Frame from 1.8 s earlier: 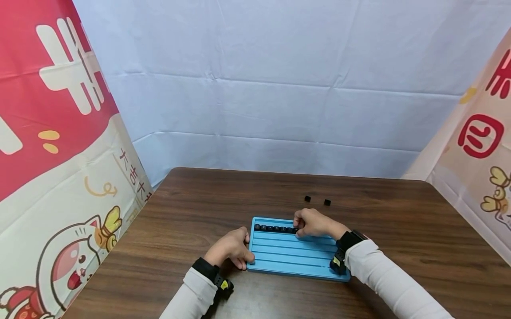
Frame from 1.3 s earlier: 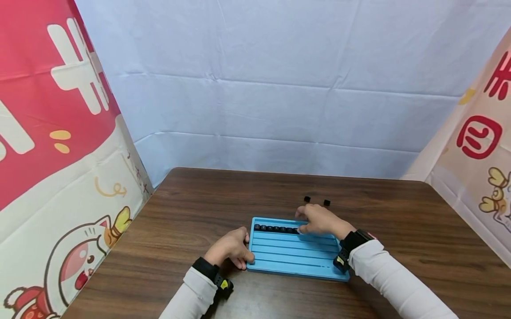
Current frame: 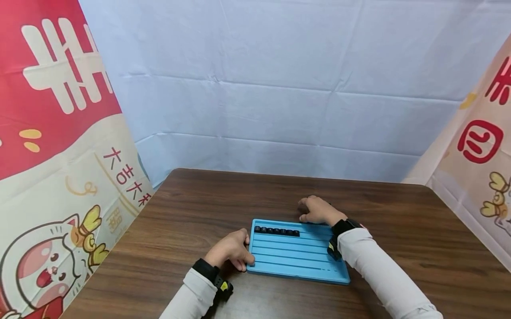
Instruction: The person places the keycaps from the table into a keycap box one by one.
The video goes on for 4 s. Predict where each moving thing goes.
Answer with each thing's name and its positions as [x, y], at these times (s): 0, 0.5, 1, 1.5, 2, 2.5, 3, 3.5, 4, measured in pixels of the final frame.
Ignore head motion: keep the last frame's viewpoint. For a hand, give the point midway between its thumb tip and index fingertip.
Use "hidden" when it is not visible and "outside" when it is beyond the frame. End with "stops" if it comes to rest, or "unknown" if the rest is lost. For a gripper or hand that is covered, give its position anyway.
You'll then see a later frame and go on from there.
right hand: [305, 211] [308, 206] [310, 202] [311, 204] [316, 209] [318, 206] [314, 205] [312, 202] [311, 202]

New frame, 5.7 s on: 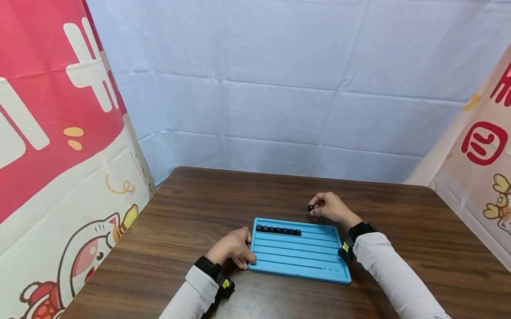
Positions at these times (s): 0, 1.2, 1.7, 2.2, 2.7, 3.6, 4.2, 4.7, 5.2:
black keycap: [310, 207] [305, 223] [305, 231] stops
right hand: [317, 210] [311, 225] [311, 232] [311, 234] [311, 234] [310, 235] [307, 230] [309, 228] [309, 226]

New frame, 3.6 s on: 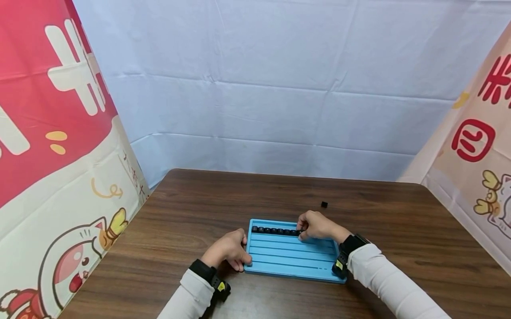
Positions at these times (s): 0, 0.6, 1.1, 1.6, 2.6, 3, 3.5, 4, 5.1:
right hand: [304, 235] [302, 230] [303, 227] [304, 226] [319, 210] [321, 208] [323, 210] [329, 213] [332, 213]

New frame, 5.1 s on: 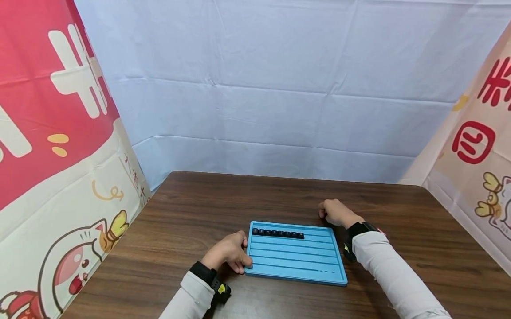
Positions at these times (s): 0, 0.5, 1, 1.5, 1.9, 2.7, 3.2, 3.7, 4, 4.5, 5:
black keycap: [324, 214] [327, 208] [325, 208] [324, 211] [323, 211] [322, 212] [320, 215] [320, 217] [319, 217] [316, 217] [311, 224]
right hand: [332, 215] [332, 210] [328, 208] [327, 212] [327, 211] [324, 214] [325, 217] [326, 216] [326, 216] [322, 218] [319, 224]

